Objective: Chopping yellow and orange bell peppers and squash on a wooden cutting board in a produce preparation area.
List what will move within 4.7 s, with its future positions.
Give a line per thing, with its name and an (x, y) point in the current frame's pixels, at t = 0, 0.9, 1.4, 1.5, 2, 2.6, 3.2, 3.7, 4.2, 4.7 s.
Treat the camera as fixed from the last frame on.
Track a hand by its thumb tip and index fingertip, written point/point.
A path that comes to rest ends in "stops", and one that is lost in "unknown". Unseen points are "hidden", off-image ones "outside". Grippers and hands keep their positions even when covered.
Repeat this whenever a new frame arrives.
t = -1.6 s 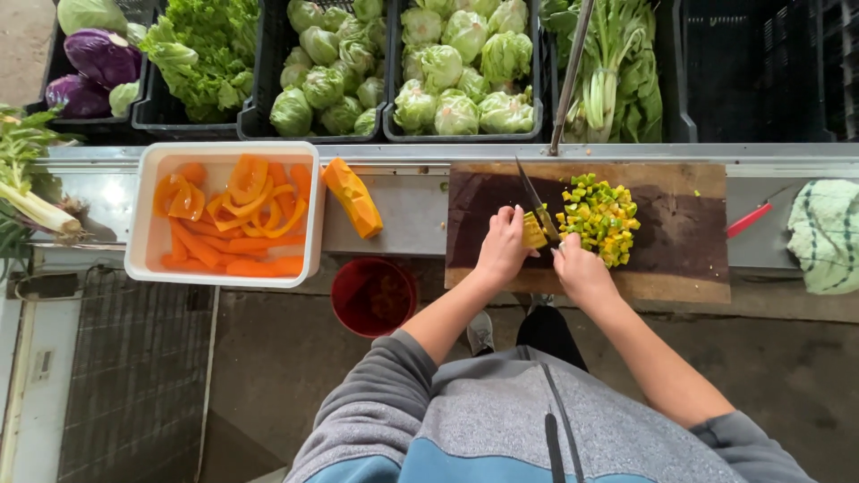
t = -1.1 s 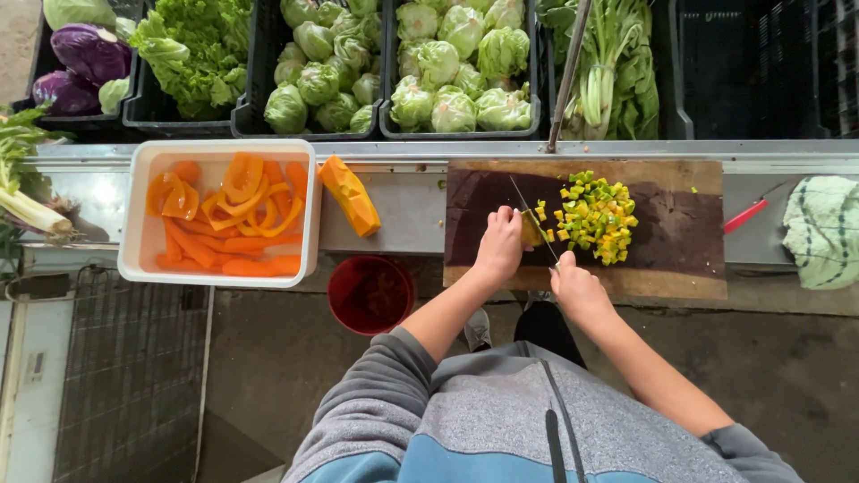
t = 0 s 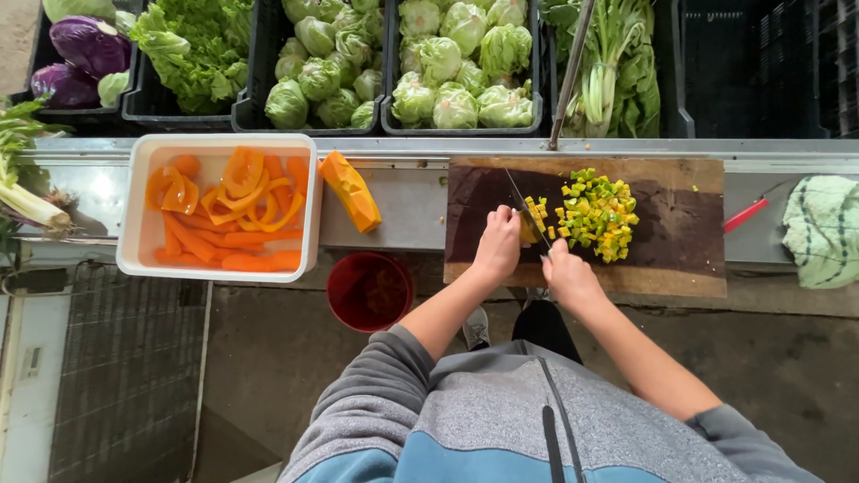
large white-handled knife: (530, 217) (526, 216) (527, 232) (526, 230) (547, 220) (593, 262) (736, 237) (739, 206) (730, 221) (730, 221)
pile of diced yellow-green peppers: (597, 213) (597, 213) (597, 213) (597, 213) (597, 213) (597, 213) (597, 213) (614, 220) (615, 227) (580, 225)
left hand: (523, 241)/(517, 212) (509, 237)/(512, 216) (508, 243)/(511, 225) (506, 247)/(510, 227) (506, 233)/(508, 211) (598, 234)/(555, 177) (565, 210)/(550, 207) (614, 198)/(614, 165) (617, 208)/(620, 189) (554, 202)/(560, 193)
right hand: (544, 257)/(560, 254) (538, 255)/(553, 250) (541, 272)/(558, 267) (540, 271)/(555, 266) (554, 256)/(574, 249) (592, 291)/(629, 235) (715, 263)/(755, 245) (713, 231)/(747, 216) (660, 205)/(671, 183) (607, 193)/(601, 177)

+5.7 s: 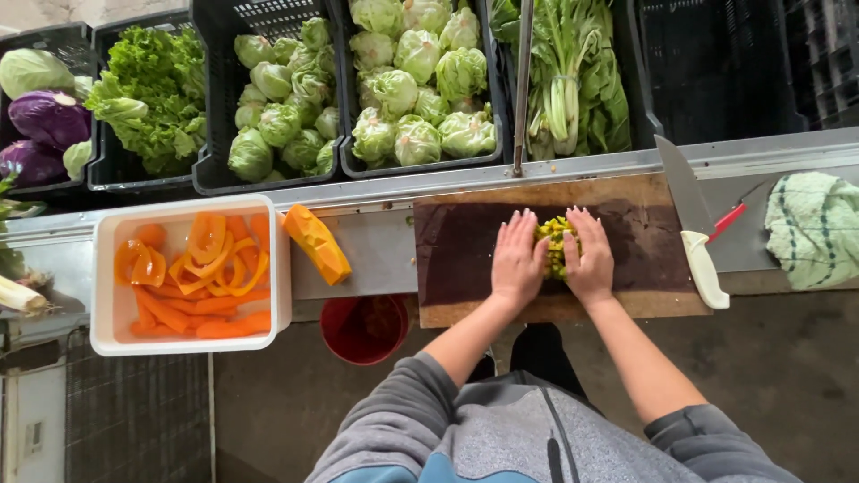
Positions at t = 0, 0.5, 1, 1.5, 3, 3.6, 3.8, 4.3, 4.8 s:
pile of diced yellow-green peppers: (554, 246) (555, 237) (553, 243) (593, 244) outside outside stops
left hand: (546, 240)/(531, 214) (551, 233)/(549, 215) (539, 229)/(550, 216) (568, 215)/(582, 203) outside outside outside outside outside
right hand: (564, 233)/(568, 211) (563, 226)/(553, 218) (570, 225)/(554, 217) (607, 212)/(586, 203) outside outside outside outside outside

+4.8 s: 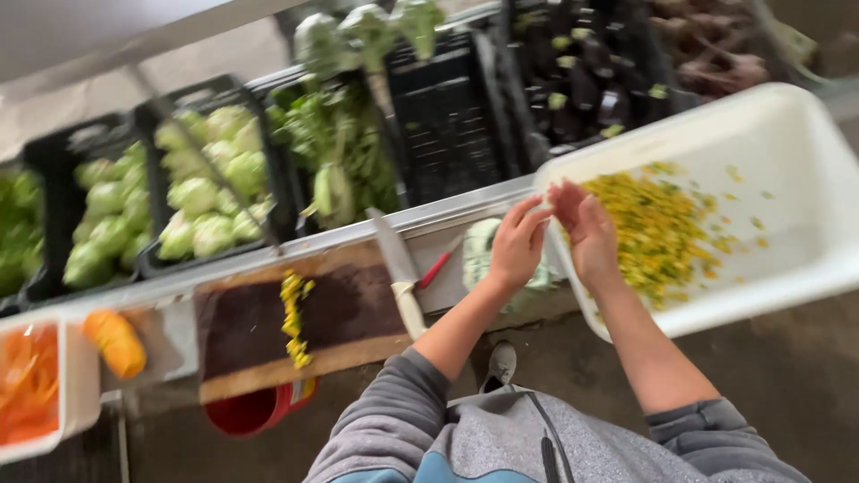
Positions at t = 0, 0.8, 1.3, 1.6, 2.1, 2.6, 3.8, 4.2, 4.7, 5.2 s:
small handful of diced peppers: (294, 318) (288, 321) (271, 324) (258, 331) (289, 347) hidden (322, 361) (368, 327) (623, 229) hidden
left hand: (543, 226)/(548, 214) (296, 311)/(287, 297) (281, 312)/(274, 297) (323, 345)/(338, 353) (346, 309)/(386, 319) (358, 315)/(370, 321) (346, 325)/(360, 324) (394, 284)/(418, 276) (598, 182)/(622, 182) (636, 167)/(650, 175)
right hand: (592, 200)/(568, 182) (312, 265)/(303, 258) (327, 348)/(299, 294) (307, 311)/(290, 280) (308, 328)/(302, 329) (314, 354)/(310, 354) (326, 352)/(318, 356) (424, 266)/(403, 265) (644, 230)/(642, 208) (640, 233)/(655, 200)

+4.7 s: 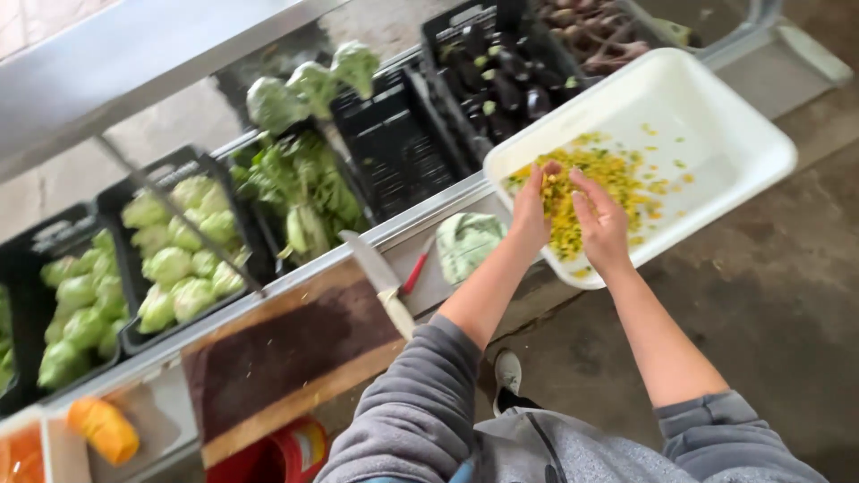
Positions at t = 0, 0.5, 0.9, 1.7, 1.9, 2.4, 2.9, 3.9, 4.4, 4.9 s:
green checked cloth: (468, 244) (468, 244) (468, 244) (474, 257) (456, 240) (263, 321) (278, 334) (250, 375) (256, 344) (276, 304)
left hand: (535, 166)/(557, 163) (566, 147)/(583, 153) (566, 196)/(559, 163) (446, 211)/(436, 179) (410, 238)/(404, 218) (236, 296)/(283, 265) (274, 314)/(274, 311) (262, 310)/(259, 278) (271, 310)/(282, 299) (303, 291)/(310, 266)
right hand: (574, 194)/(569, 176) (578, 202)/(585, 170) (583, 206)/(594, 177) (482, 249)/(491, 235) (474, 208)/(481, 210) (307, 255)/(311, 246) (254, 273)/(260, 266) (246, 285)/(233, 266) (275, 301)/(278, 322) (283, 290)/(289, 280)

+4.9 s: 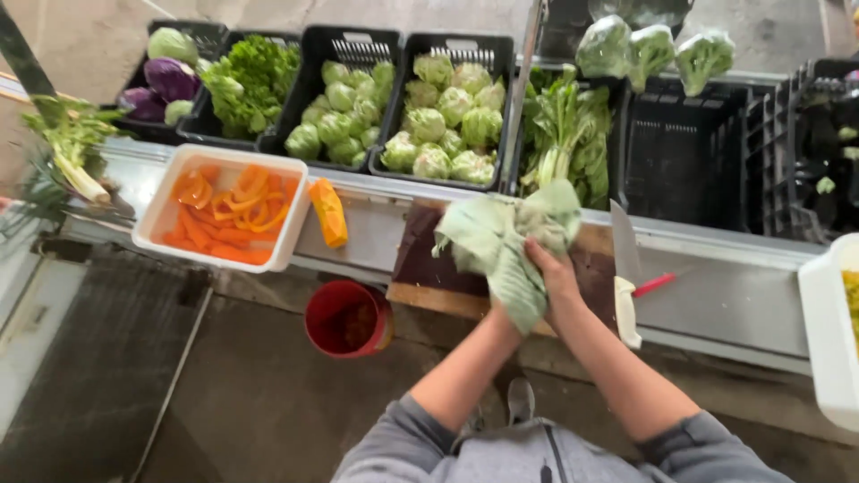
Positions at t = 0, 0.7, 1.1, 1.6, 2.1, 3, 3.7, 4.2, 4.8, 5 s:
green checked cloth: (510, 246) (557, 228) (441, 303) (513, 207) (465, 330) (577, 254) (564, 252) (459, 279) (450, 287) (530, 266)
left hand: (507, 248)/(525, 232) (423, 295)/(403, 257) (422, 292)/(405, 255) (421, 288)/(387, 239) (418, 292)/(390, 238) (413, 293)/(397, 257) stops
right hand: (530, 239)/(524, 233) (545, 236)/(578, 194) (440, 329)/(432, 291) (487, 215)/(512, 179) (478, 347)/(464, 313) (553, 252)/(576, 228) (543, 260)/(549, 229) (461, 308)/(444, 272) (453, 311)/(432, 282) (532, 282)/(527, 247)

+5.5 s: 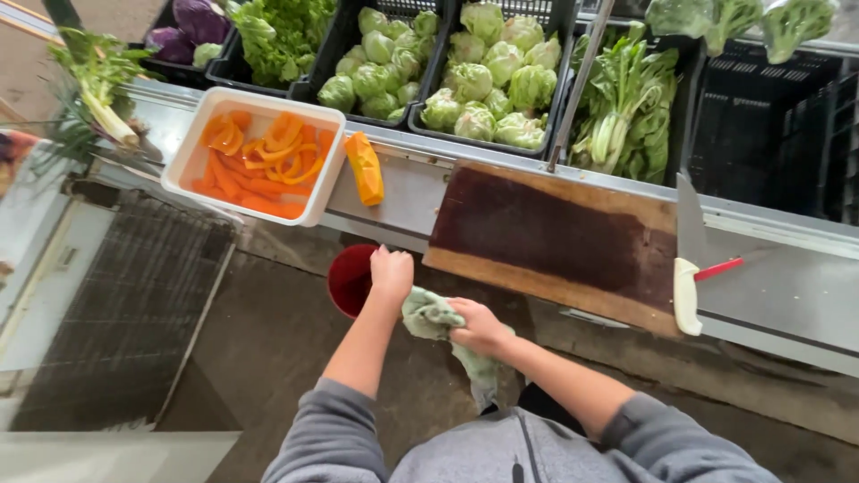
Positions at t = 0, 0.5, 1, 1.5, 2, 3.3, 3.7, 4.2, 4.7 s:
large white-handled knife: (689, 252) (689, 252) (689, 252) (689, 252) (689, 252) (575, 234) (628, 284) (814, 429) (757, 383)
green checked cloth: (447, 330) (500, 244) (570, 258) (627, 256) (695, 273) (608, 245) (616, 222) (783, 292) (749, 324)
left hand: (408, 266)/(408, 254) (476, 251)/(504, 239) (540, 247)/(571, 229) (610, 289)/(582, 272) (681, 308)/(667, 266) (603, 253)/(596, 243) (621, 223)/(612, 214) (737, 305)/(748, 284) (686, 335)/(717, 285)
right hand: (454, 333)/(440, 304) (470, 293)/(487, 247) (553, 275)/(561, 239) (632, 241)/(618, 232) (680, 266)/(660, 257) (589, 306)/(603, 292) (621, 342)/(640, 330) (756, 462)/(780, 481) (723, 420)/(746, 432)

